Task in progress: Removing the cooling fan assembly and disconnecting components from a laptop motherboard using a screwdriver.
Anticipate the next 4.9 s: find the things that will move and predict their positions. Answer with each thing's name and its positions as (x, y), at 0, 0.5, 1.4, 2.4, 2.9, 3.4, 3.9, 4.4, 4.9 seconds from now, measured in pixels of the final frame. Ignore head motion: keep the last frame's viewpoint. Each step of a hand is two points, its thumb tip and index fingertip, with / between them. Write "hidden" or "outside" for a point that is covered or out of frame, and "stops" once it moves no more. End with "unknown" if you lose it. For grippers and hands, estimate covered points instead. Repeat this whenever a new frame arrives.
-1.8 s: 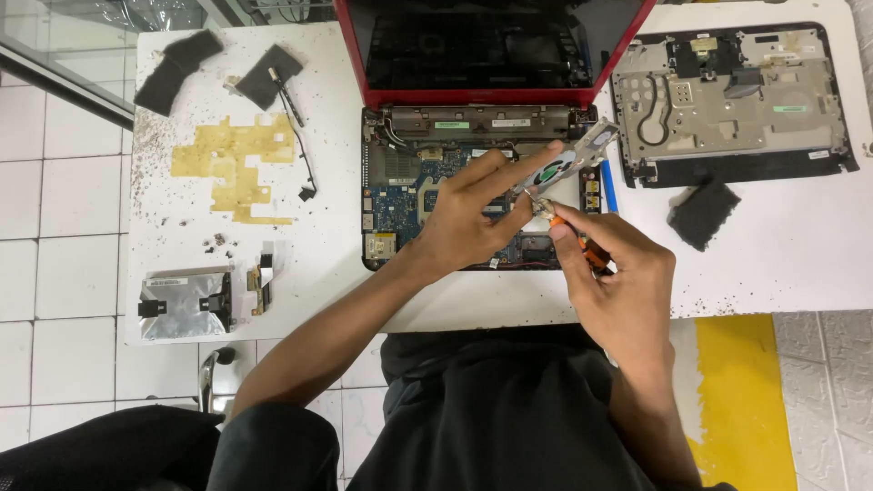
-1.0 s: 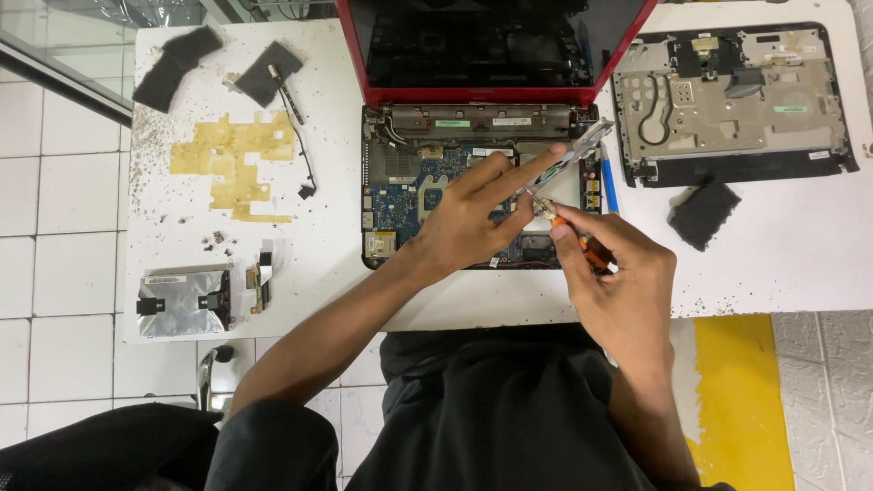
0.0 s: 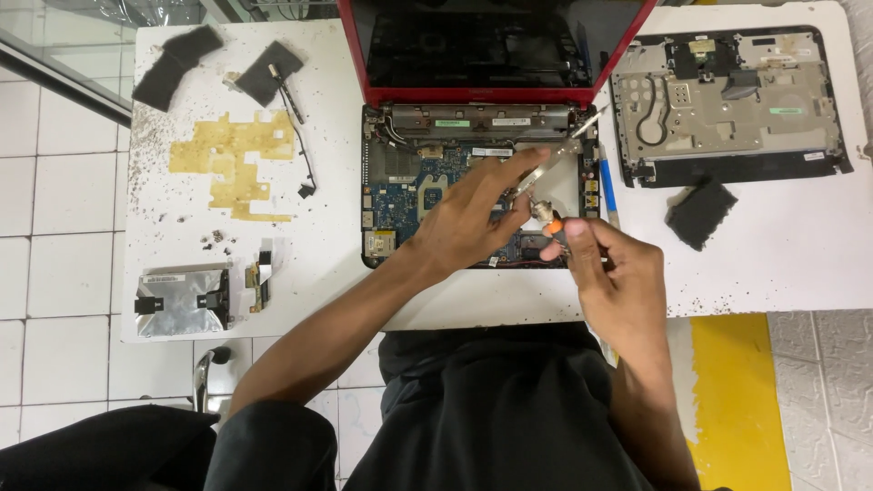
cooling fan and heatsink assembly: (551, 160) (553, 163) (559, 169) (560, 172) (558, 167) (556, 167) (559, 177) (565, 177) (573, 174)
orange and black screwdriver: (559, 233) (562, 237) (555, 246) (557, 248) (560, 245) (560, 240) (555, 248) (557, 246) (562, 254)
left hand: (530, 188)/(548, 149) (533, 203)/(536, 187) (538, 217)/(528, 201) (541, 211)/(533, 204) (537, 207)/(534, 198) (535, 205)/(530, 203) (537, 211)/(534, 208) (545, 214)/(540, 215) (549, 214)/(540, 221)
right hand: (571, 221)/(548, 247) (549, 246)/(568, 225) (541, 258)/(552, 251) (537, 257)/(565, 234) (550, 257)/(572, 245) (565, 240)/(570, 244) (566, 247)/(548, 257) (557, 253)/(558, 248) (544, 253)/(564, 242)

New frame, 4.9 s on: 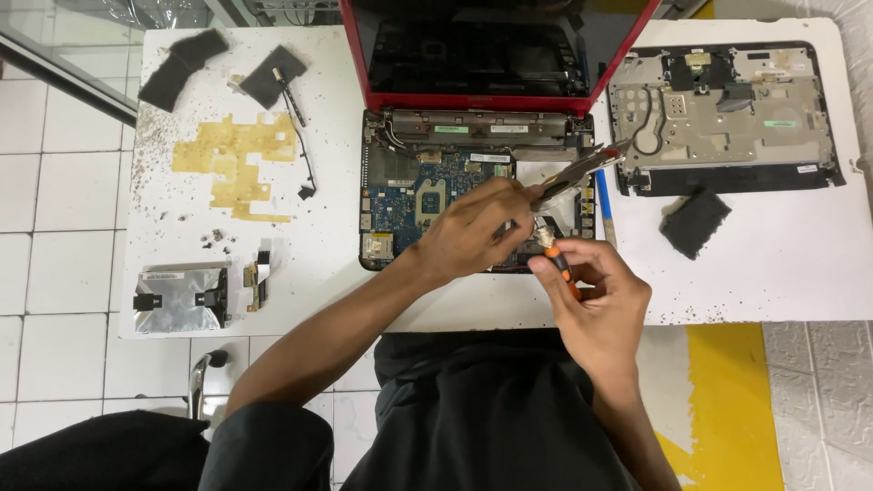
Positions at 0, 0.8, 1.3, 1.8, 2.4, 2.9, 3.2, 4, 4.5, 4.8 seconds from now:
cooling fan and heatsink assembly: (567, 179) (573, 205) (566, 180) (580, 162) (578, 160) (581, 171) (582, 175) (577, 181) (568, 192) (572, 198)
orange and black screwdriver: (555, 256) (557, 247) (555, 244) (561, 252) (607, 211) (613, 219) (615, 224) (625, 237) (615, 244) (621, 252)
left hand: (543, 217)/(534, 223) (543, 211)/(551, 205) (537, 209)/(534, 215) (526, 184)/(500, 176) (530, 184)/(493, 167) (539, 204)/(515, 172) (544, 212)/(539, 162) (540, 220)/(532, 170) (536, 224)/(536, 173) (537, 228)/(534, 183)
right hand: (538, 256)/(558, 245) (548, 253)/(556, 249) (551, 245)/(546, 244) (577, 243)/(543, 247) (574, 199)/(580, 206) (559, 209)/(572, 215) (558, 212)/(579, 214) (570, 216)/(595, 223) (565, 229)/(583, 227) (568, 235)/(583, 242)

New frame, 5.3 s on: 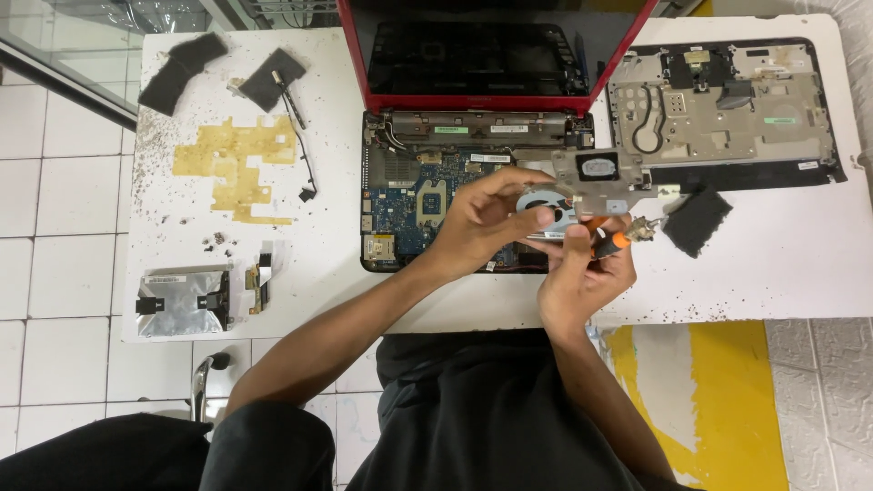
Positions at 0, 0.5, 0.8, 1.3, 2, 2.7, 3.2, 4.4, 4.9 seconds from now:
cooling fan and heatsink assembly: (577, 195) (572, 196) (564, 198) (555, 195) (561, 196) (597, 188) (595, 188) (573, 178) (591, 182)
orange and black screwdriver: (615, 243) (609, 229) (609, 242) (596, 239) (601, 225) (629, 232) (630, 233) (654, 230) (659, 239)
left hand: (550, 219)/(554, 183) (547, 219)/(549, 187) (535, 213)/(546, 191) (544, 214)/(549, 184) (544, 216)/(546, 178) (536, 219)/(564, 163) (542, 211)/(560, 160) (543, 195)/(543, 151) (560, 205)/(548, 148)
right hand: (585, 217)/(584, 226) (565, 216)/(569, 242) (557, 219)/(565, 242) (549, 217)/(552, 241) (561, 211)/(570, 241) (583, 204)/(589, 237) (581, 203)/(588, 228) (606, 204)/(608, 207) (604, 208)/(609, 213)

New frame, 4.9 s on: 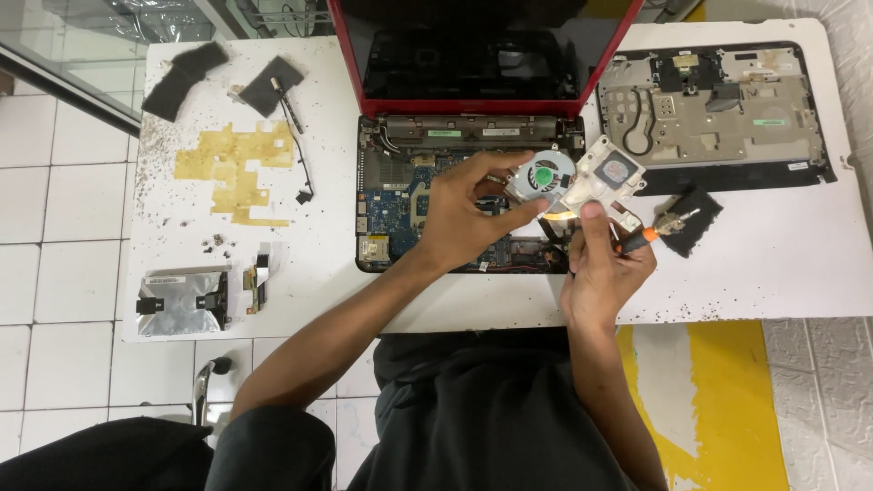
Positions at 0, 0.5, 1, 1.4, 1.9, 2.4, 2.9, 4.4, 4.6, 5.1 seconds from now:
cooling fan and heatsink assembly: (574, 181) (560, 185) (571, 190) (532, 191) (391, 219) (430, 222) (415, 211) (352, 185) (396, 244) (440, 265)
orange and black screwdriver: (642, 237) (623, 249) (644, 251) (611, 232) (532, 256) (579, 267) (650, 246) hidden (591, 297) (591, 297)
left hand: (542, 204)/(530, 148) (544, 213)/(522, 154) (539, 199)/(528, 155) (504, 217)/(500, 173) (380, 254)/(365, 213) (417, 256)/(400, 216) (396, 257)/(380, 207) (314, 220)/(298, 205) (327, 230)/(341, 251) (365, 249)/(398, 252)
right hand: (589, 208)/(594, 213) (571, 214)/(579, 231) (592, 213)/(598, 231) (568, 214)/(583, 235) (560, 205)/(507, 208) (640, 239)/(572, 270) (641, 233)/(625, 224) (598, 244)/(584, 228) (548, 255)/(497, 238) (499, 261)/(479, 262)

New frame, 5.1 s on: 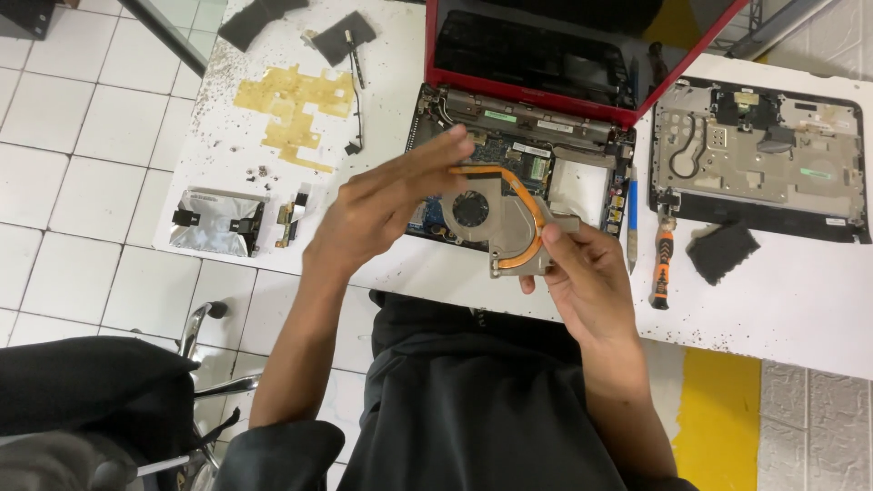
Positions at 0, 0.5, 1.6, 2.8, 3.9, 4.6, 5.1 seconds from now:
cooling fan and heatsink assembly: (499, 218) (547, 186) (660, 207) (630, 213) (618, 210) (557, 237) (666, 232)
left hand: (441, 180)/(472, 188) (419, 168)/(426, 106) (435, 248)/(432, 165) (398, 230)/(441, 158) (407, 233)/(439, 164) (475, 145)/(482, 123) (472, 132)/(476, 142)
right hand: (550, 231)/(529, 230) (584, 221)/(575, 207) (682, 245)/(676, 232) (651, 246)/(643, 233) (636, 242)/(631, 229) (582, 274)/(586, 260) (682, 271)/(684, 255)

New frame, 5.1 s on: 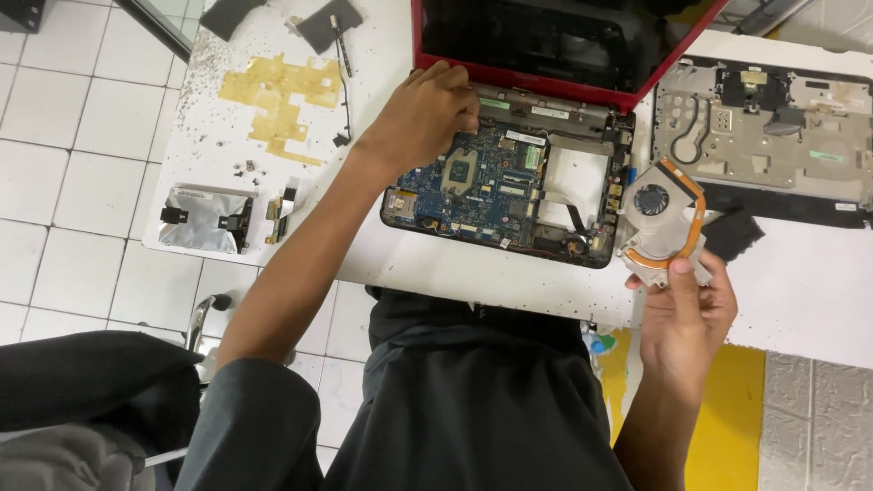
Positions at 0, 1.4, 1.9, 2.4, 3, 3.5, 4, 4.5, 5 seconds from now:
cooling fan and heatsink assembly: (663, 221) (497, 271) (501, 270) (519, 255) (505, 263) stops
left hand: (461, 119)/(466, 129) (475, 111)/(470, 99) (470, 106)/(467, 104) (478, 107)/(468, 103) (480, 107)/(469, 105) (478, 107)/(470, 104) (481, 107)/(470, 105) (483, 111)/(473, 113) (477, 104)/(468, 105)
right hand: (679, 262)/(681, 245) (527, 273)/(522, 263) (543, 272)/(541, 261) (552, 275)/(554, 265) (551, 293)/(548, 284) (549, 293)/(546, 288) (557, 304)/(546, 290) (628, 258)/(628, 252) (610, 189)/(623, 173)

